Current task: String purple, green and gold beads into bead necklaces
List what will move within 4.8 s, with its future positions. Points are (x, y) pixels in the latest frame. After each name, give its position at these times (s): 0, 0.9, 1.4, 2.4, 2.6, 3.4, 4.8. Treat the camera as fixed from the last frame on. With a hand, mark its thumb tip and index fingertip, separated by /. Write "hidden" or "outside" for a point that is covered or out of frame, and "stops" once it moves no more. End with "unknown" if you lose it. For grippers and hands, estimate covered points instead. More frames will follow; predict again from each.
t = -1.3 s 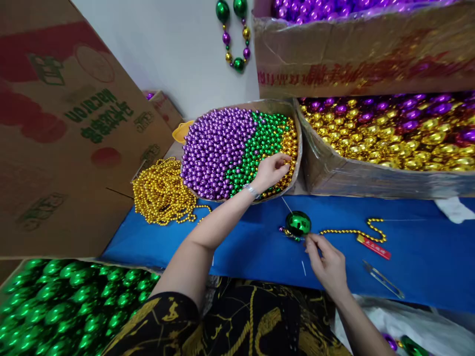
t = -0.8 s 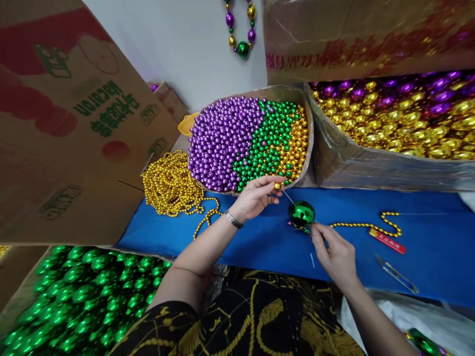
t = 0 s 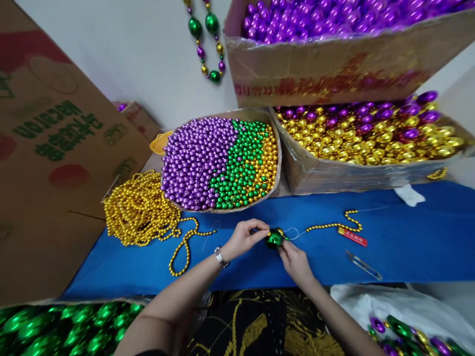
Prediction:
partly strung necklace with large green bead and needle: (275, 238) (307, 228) (311, 222) (304, 231) (302, 230) (300, 232) (290, 240)
large purple bead: hidden hidden hidden hidden hidden (275, 177) (269, 204)
left hand: (269, 231)/(268, 231) (390, 132)/(405, 121) (399, 140)/(391, 131) (331, 132)/(337, 124) (332, 153)/(340, 138) (273, 168)/(276, 169) (272, 203)/(276, 198)
right hand: (283, 245)/(277, 247) (307, 223)/(295, 218) (317, 220)/(306, 217) (314, 225)/(305, 217) (310, 227)/(302, 218) (301, 230)/(294, 220) (290, 232)/(283, 224)

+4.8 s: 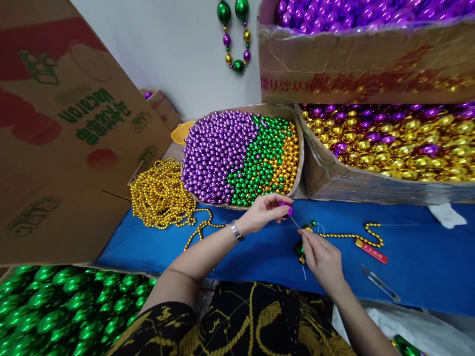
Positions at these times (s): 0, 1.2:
large purple bead: (286, 210) (308, 222)
left hand: (291, 209)/(294, 204) (292, 187)/(295, 186)

